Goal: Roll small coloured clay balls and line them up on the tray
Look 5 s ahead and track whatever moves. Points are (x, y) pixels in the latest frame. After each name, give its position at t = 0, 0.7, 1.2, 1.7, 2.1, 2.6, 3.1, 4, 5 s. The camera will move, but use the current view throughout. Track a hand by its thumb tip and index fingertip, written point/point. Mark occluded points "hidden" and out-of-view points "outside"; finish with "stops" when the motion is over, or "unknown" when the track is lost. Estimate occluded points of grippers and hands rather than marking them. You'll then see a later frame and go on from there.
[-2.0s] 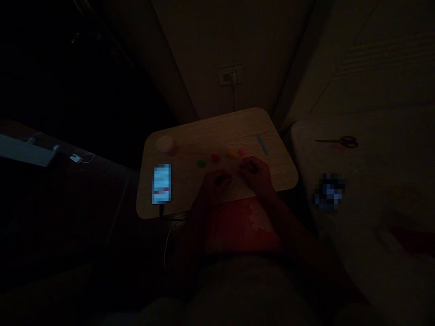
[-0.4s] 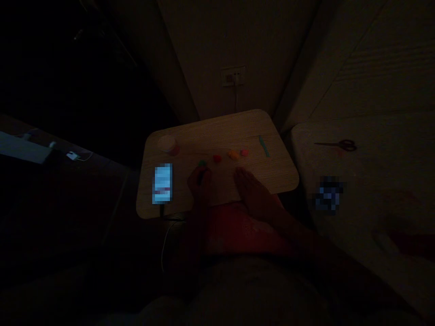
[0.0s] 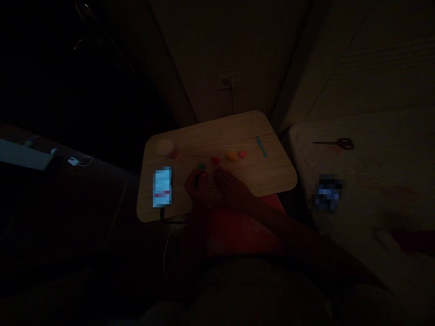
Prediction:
left hand: (205, 171)/(205, 176) (205, 171)/(205, 176) (206, 171)/(205, 176) (207, 171)/(207, 176) (209, 171)/(210, 176) (212, 171)/(210, 176) (211, 171)/(210, 176) (219, 173)/(219, 175) (232, 180)/(234, 177)
right hand: (214, 200)/(211, 176) (211, 205)/(211, 179) (235, 205)/(229, 184) (250, 194)/(241, 191) (236, 175)/(234, 175) (236, 172)/(232, 170) (236, 173)/(233, 171) (235, 174)/(231, 170) (231, 181)/(230, 177)

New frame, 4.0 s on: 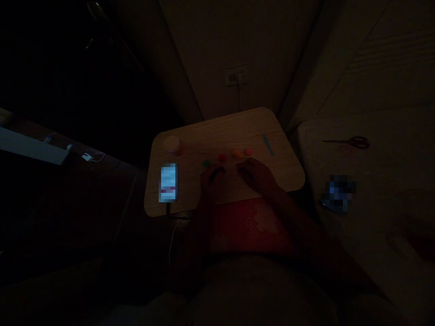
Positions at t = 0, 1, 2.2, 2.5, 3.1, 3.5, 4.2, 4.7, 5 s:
left hand: (224, 170)/(224, 172) (237, 178)/(239, 175) (231, 177)/(231, 183) (231, 176)/(231, 179) stops
right hand: (240, 172)/(236, 168) (236, 179)/(235, 175) (251, 166)/(244, 166) (248, 168)/(239, 165) (248, 165)/(243, 165) (246, 167)/(248, 169) (258, 159)/(251, 154) (254, 161)/(252, 165) (260, 158)/(252, 152)

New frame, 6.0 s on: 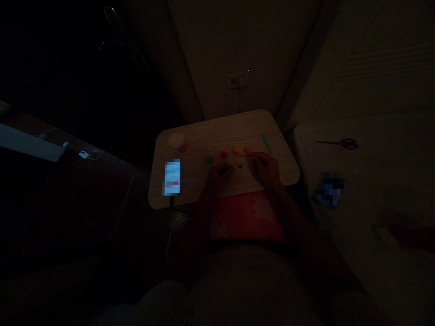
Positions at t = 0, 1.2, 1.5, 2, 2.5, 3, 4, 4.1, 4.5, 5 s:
right hand: (253, 157)/(249, 156) (258, 152)/(259, 163) (254, 156)/(250, 156) (251, 158)/(251, 163) (260, 151)/(262, 164) (258, 154)/(253, 153) (262, 150)/(263, 167) (261, 151)/(262, 166) (255, 155)/(252, 155) (257, 154)/(257, 164)

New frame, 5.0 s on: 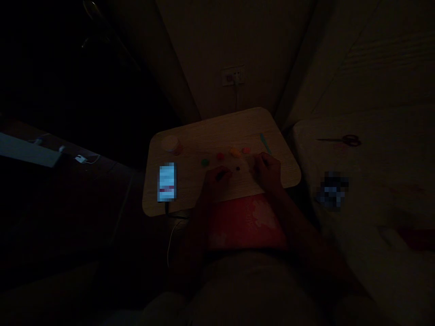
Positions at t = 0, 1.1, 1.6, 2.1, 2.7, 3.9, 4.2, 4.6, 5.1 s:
right hand: (255, 156)/(256, 166) (256, 156)/(257, 169) (252, 157)/(251, 162) (247, 162)/(248, 158) (251, 159)/(248, 159) (249, 161)/(245, 159) (246, 164)/(243, 163) (242, 166)/(239, 168) (240, 168)/(235, 169)

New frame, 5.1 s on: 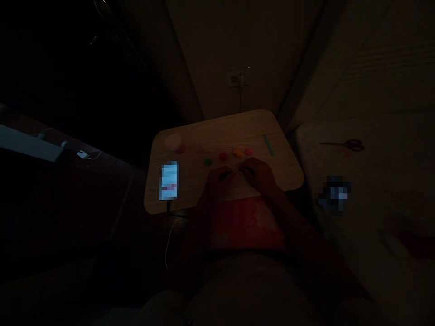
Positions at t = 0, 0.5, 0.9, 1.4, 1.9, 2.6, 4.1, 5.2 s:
right hand: (242, 168)/(238, 169) (248, 166)/(241, 163) (244, 168)/(239, 167) (240, 170)/(238, 170) (241, 168)/(238, 169) (241, 168)/(238, 164) (236, 177)/(232, 174) (249, 168)/(241, 164)

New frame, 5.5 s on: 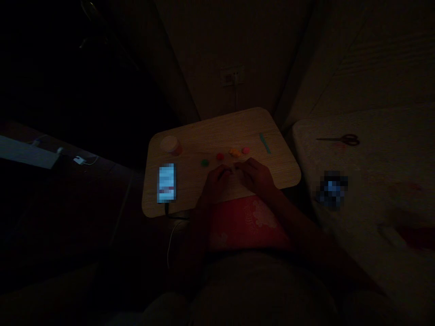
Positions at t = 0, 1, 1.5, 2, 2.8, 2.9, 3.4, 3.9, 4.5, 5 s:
left hand: (230, 171)/(232, 174) (236, 176)/(235, 181) (235, 175)/(229, 184) (227, 171)/(226, 181) (228, 172)/(229, 180) (228, 172)/(229, 180) (228, 172)/(230, 180) (228, 171)/(233, 168) (237, 178)/(236, 172) (237, 179)/(236, 175)
right hand: (243, 171)/(232, 166) (234, 179)/(232, 175) (233, 180)/(232, 180) (246, 162)/(242, 163) (245, 163)/(240, 166) (247, 162)/(241, 166) (246, 161)/(240, 155) (240, 168)/(238, 166) (235, 176)/(232, 177) (235, 177)/(233, 179)

